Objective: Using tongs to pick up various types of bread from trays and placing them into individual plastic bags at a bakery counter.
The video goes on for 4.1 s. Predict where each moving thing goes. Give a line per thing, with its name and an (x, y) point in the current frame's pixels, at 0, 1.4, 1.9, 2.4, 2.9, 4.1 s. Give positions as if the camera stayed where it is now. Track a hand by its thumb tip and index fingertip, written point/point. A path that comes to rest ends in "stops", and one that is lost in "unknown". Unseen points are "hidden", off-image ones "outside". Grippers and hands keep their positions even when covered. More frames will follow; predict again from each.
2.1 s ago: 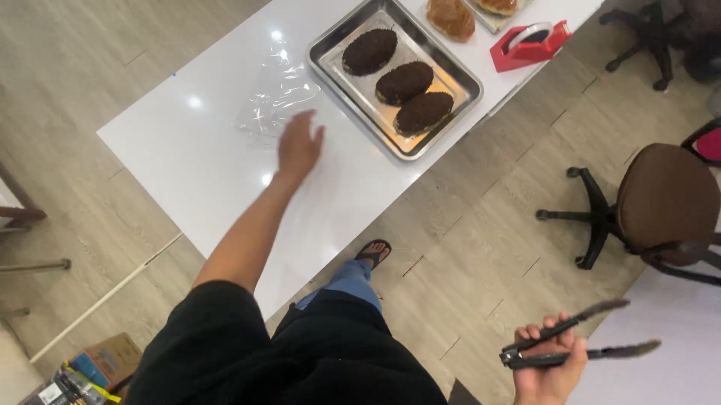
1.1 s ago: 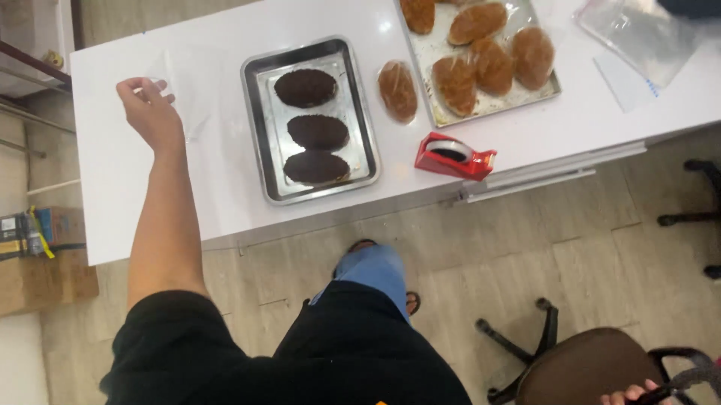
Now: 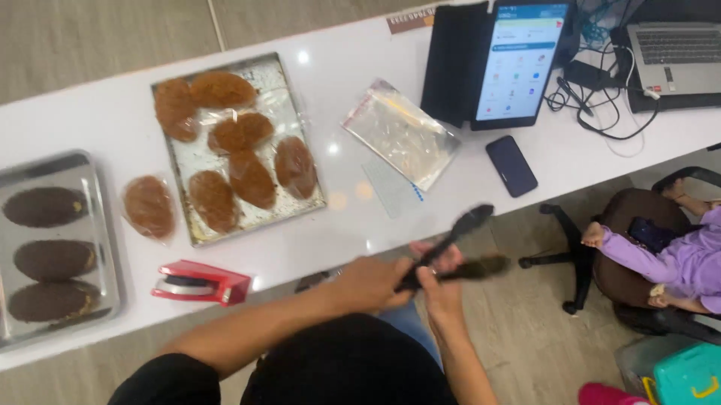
black tongs: (446, 258) (302, 249) (291, 251) (318, 250) (409, 231) (484, 195)
clear plastic bag: hidden (341, 284) (342, 297) (376, 292) (479, 252) (560, 217)
left hand: (411, 291)/(403, 270) (320, 280)/(324, 275) (314, 292)/(320, 285) (343, 282)/(345, 276) (441, 260)/(437, 256) (511, 225)/(506, 221)
right hand: (425, 271)/(441, 243) (476, 185)/(475, 180) (491, 118)/(493, 117) (511, 102)/(514, 104) (510, 142)/(512, 140) (692, 102)/(697, 87)

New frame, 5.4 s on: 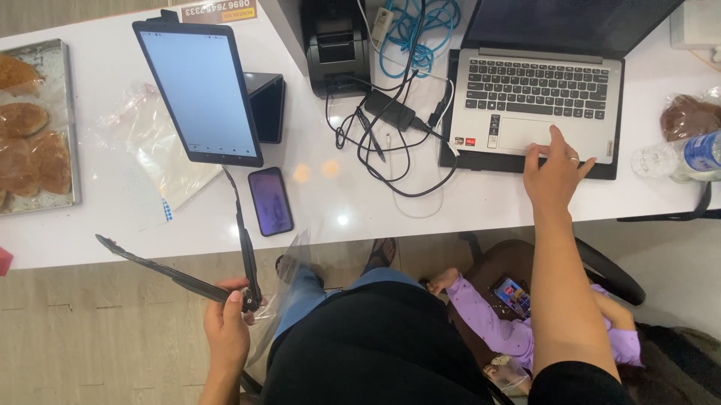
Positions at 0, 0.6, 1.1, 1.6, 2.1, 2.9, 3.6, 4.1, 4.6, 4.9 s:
black tongs: (208, 254) (212, 255) (217, 252) (217, 251) (216, 251) (220, 252) (222, 258) (195, 269) (86, 290) (58, 285)
clear plastic bag: (276, 292) (280, 295) (283, 292) (283, 291) (283, 291) (285, 292) (283, 289) (251, 296) (154, 311) (119, 309)
left hand: (237, 291)/(247, 283) (241, 293)/(251, 284) (245, 289)/(255, 282) (244, 289)/(255, 281) (246, 289)/(256, 282) (245, 288)/(256, 281) (245, 291)/(255, 284) (219, 298)/(231, 289) (115, 320)/(133, 311) (81, 318)/(102, 307)
right hand: (534, 149)/(550, 131) (526, 148)/(544, 127) (530, 151)/(548, 131) (529, 149)/(544, 131) (525, 151)/(540, 135) (524, 148)/(551, 124) (520, 151)/(537, 135) (381, 180)/(376, 154) (221, 211)/(227, 185) (195, 198)/(203, 171)

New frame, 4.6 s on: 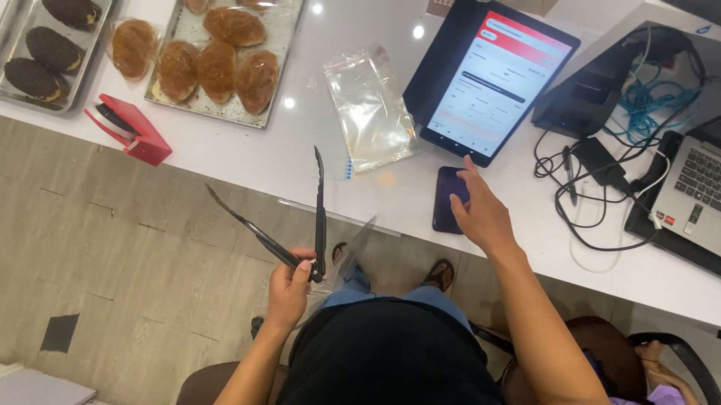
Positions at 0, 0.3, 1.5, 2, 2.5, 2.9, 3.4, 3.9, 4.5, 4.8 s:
black tongs: (287, 220) (263, 205) (298, 162) (271, 117) (246, 100) (259, 102) (322, 138) (294, 135) (305, 153) (276, 153)
clear plastic bag: (341, 266) (310, 251) (344, 219) (300, 184) (267, 161) (271, 160) (225, 177) (316, 200) (332, 217) (304, 214)
left hand: (308, 260)/(316, 257) (279, 246)/(289, 242) (323, 201)/(329, 200) (286, 166)/(295, 163) (246, 146)/(259, 144) (262, 147)/(272, 141) (310, 173)/(316, 160) (319, 174)/(320, 165) (329, 197)/(327, 185) (296, 197)/(297, 186)
right hand: (453, 198)/(459, 175) (428, 176)/(438, 154) (439, 179)/(435, 161) (422, 145)/(433, 127) (479, 109)/(497, 92) (370, 141)/(388, 122) (280, 174)/(338, 125) (448, 101)/(480, 82) (410, 154)/(419, 124) (438, 154)/(444, 145)

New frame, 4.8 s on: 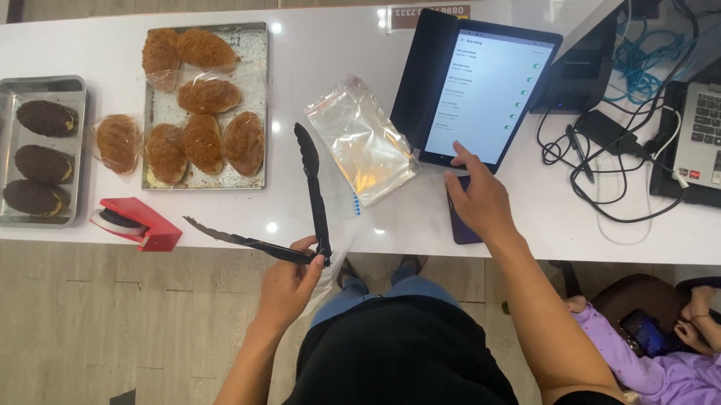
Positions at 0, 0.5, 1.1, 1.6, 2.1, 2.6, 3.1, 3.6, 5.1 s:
black tongs: (286, 218) (252, 230) (264, 227) (312, 218) (318, 216) (311, 199) (294, 198) (287, 202) (241, 240)
clear plastic bag: (330, 270) (287, 283) (294, 281) (349, 267) (362, 263) (341, 256) (329, 254) (324, 257) (273, 288)
left hand: (318, 257)/(315, 243) (277, 272)/(278, 254) (287, 273)/(287, 254) (341, 259)/(336, 242) (349, 254)/(344, 240) (340, 238)/(335, 225) (322, 238)/(319, 224) (314, 240)/(315, 227) (259, 279)/(265, 261)
right hand: (447, 176)/(450, 164) (426, 197)/(441, 184) (424, 203)/(439, 180) (433, 199)/(443, 159) (476, 250)/(481, 252) (490, 279)/(494, 286) (481, 293)/(484, 299) (472, 292)/(475, 298) (429, 206)/(433, 196)

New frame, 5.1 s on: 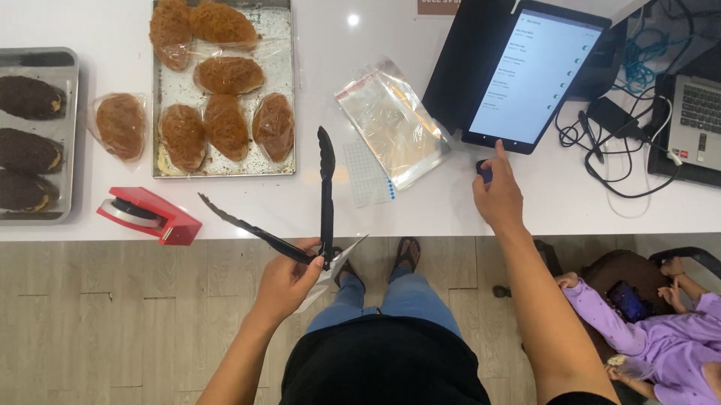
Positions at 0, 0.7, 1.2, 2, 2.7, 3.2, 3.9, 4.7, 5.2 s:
black tongs: (296, 218) (369, 224) (378, 228) (298, 244) (330, 233) (415, 208) (456, 193) (454, 187) (422, 161)
clear plastic bag: (333, 268) (408, 269) (422, 272) (295, 311) (280, 265) (361, 267) outside hidden hidden
left hand: (321, 258)/(321, 241) (403, 263)/(393, 247) (415, 266)/(402, 251) (287, 279)/(299, 263) (315, 286)/(311, 250) (335, 297)/(337, 263) outside/(362, 404) (346, 357)/(352, 372) unknown
right hand: (480, 181)/(482, 171) (489, 153)/(496, 137) (479, 162)/(479, 149) (405, 306)/(415, 310) (302, 283)/(310, 231) (374, 237)/(379, 233) (465, 214)/(471, 186) (464, 210)/(464, 180) (421, 183)/(435, 146)

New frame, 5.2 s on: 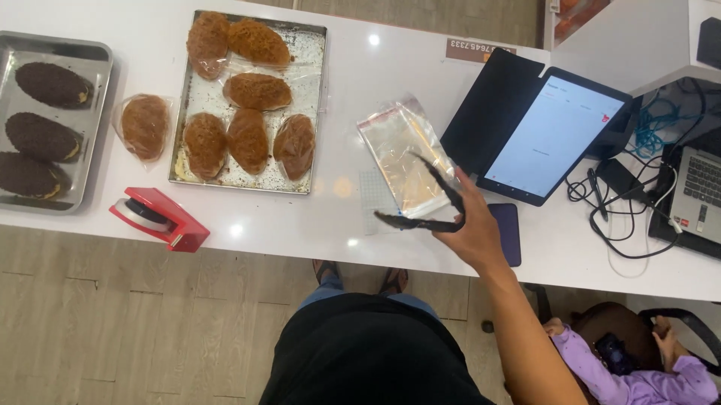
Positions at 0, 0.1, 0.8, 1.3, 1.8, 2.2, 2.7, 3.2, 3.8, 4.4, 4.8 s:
black tongs: (434, 205) (448, 195) (488, 184) (500, 208) (506, 214) (513, 192) (506, 165) (432, 276) (406, 241) (382, 245) (486, 194)
clear plastic bag: hidden hidden hidden (394, 322) (392, 325) (396, 287) (402, 309) (421, 299) (332, 245) (327, 256) (448, 318)
right hand: (431, 226)/(448, 192) (437, 220)/(459, 180) (469, 215)/(517, 190) (496, 238)/(523, 197) (512, 237)/(528, 201) (519, 210)/(543, 156) (504, 193)/(543, 126) (425, 299)/(425, 264) (360, 259)/(380, 251) (357, 268)/(377, 251) (484, 223)/(497, 205)

